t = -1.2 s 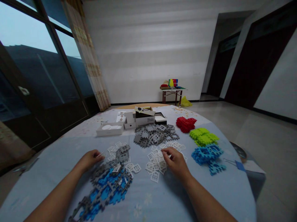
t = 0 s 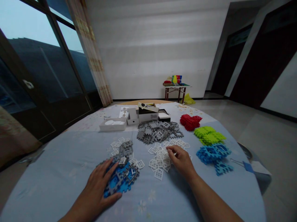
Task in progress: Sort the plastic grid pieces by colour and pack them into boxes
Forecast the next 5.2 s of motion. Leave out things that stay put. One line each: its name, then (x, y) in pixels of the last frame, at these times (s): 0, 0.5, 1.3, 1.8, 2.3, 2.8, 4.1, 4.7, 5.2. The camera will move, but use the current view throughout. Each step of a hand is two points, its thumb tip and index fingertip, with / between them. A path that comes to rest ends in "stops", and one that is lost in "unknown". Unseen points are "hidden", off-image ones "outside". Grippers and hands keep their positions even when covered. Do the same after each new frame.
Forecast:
pile of blue and grey grid pieces: (120, 177) (126, 159) (106, 164) stops
left hand: (116, 193)/(118, 165) (126, 167)/(123, 147) (141, 149)/(142, 150) (144, 141)/(144, 137) (137, 154)/(137, 150) (130, 139)/(130, 143) (138, 151)/(138, 151) (138, 143)/(139, 143) (152, 151)/(153, 148)
right hand: (169, 151)/(166, 150) (169, 151)/(165, 150) (169, 150)/(165, 149) (177, 144)/(174, 143) (174, 147)/(171, 146) (174, 147)/(171, 146) (174, 145)/(171, 142) (167, 157)/(165, 151) (179, 148)/(175, 146)

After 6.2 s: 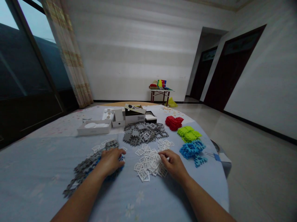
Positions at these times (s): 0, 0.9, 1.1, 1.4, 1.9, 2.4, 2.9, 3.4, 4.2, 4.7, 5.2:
grey grid piece: hidden hidden hidden hidden hidden hidden hidden hidden (102, 141) (108, 140) (131, 126)
left hand: (122, 162)/(125, 154) (128, 146)/(128, 142) (123, 150)/(123, 146) (124, 153)/(123, 151) (122, 145)/(123, 147) (121, 140)/(121, 139) (98, 158)/(98, 156) (98, 145)/(100, 147) (99, 140)/(99, 144) (104, 138)/(103, 141) (130, 122)/(129, 126)
right hand: (162, 155)/(158, 155) (164, 154)/(160, 153) (163, 154)/(159, 154) (162, 155)/(158, 155) (163, 154)/(159, 154) (163, 155)/(160, 154) (162, 156)/(159, 155) (162, 156)/(159, 155) (155, 154)/(151, 155) stops

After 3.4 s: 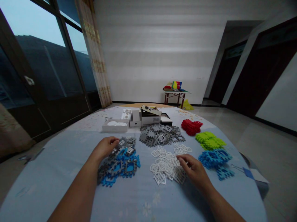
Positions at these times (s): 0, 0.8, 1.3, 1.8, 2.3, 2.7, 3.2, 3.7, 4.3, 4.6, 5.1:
grey grid piece: hidden (123, 138) (128, 137) (148, 126) hidden hidden hidden hidden hidden hidden hidden
grey grid piece: hidden hidden hidden hidden hidden (121, 156) (128, 142) (150, 127) hidden hidden hidden
left hand: (120, 141)/(120, 143) (120, 136)/(120, 139) (125, 135)/(123, 137) (148, 122)/(146, 125) (126, 142)/(124, 145) (122, 158)/(120, 158) (124, 139)/(122, 142) (148, 124)/(147, 126) (107, 145)/(107, 144) (112, 152)/(110, 153) (111, 151)/(105, 149)
right hand: (180, 159)/(176, 158) (172, 156)/(167, 157) (173, 156)/(168, 156) (172, 156)/(168, 156) (170, 159)/(166, 159) (171, 158)/(167, 158) (172, 156)/(168, 156) (174, 153)/(170, 154) (172, 155)/(168, 156) (173, 156)/(170, 156) (175, 154)/(172, 154)

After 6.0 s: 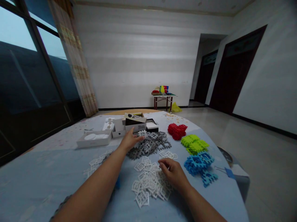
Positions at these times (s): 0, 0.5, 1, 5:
left hand: (143, 136)/(136, 128) (89, 159)/(87, 156) (78, 171)/(78, 167) (82, 169)/(82, 170)
right hand: (162, 164)/(158, 163) (158, 170)/(154, 169) (122, 193)/(123, 186) (149, 147)/(146, 145)

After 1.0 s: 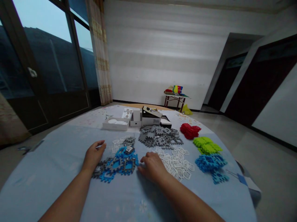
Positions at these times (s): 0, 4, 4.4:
left hand: (107, 143)/(105, 141) (108, 143)/(107, 145) (116, 144)/(115, 143)
right hand: (140, 167)/(141, 163) (164, 138)/(162, 135) (136, 167)/(133, 161)

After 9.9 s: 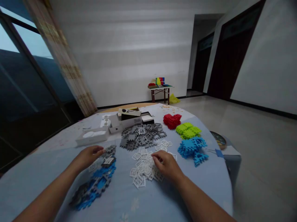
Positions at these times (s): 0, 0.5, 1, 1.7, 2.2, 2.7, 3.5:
grey grid piece: hidden hidden (100, 160) (120, 140) (130, 138) hidden hidden
white grid piece: hidden hidden hidden (119, 160) (119, 160) (120, 159) (144, 145)
left hand: (106, 150)/(105, 150) (112, 163)/(109, 156) (95, 167)/(105, 148) (124, 143)/(123, 136) (129, 139)/(128, 138) (118, 162)/(119, 157) (148, 145)/(147, 148)
right hand: (154, 159)/(150, 157) (156, 158)/(153, 157) (155, 158)/(151, 157) (155, 158)/(151, 157) (157, 155)/(153, 154) (158, 154)/(154, 153) (163, 148)/(159, 148)

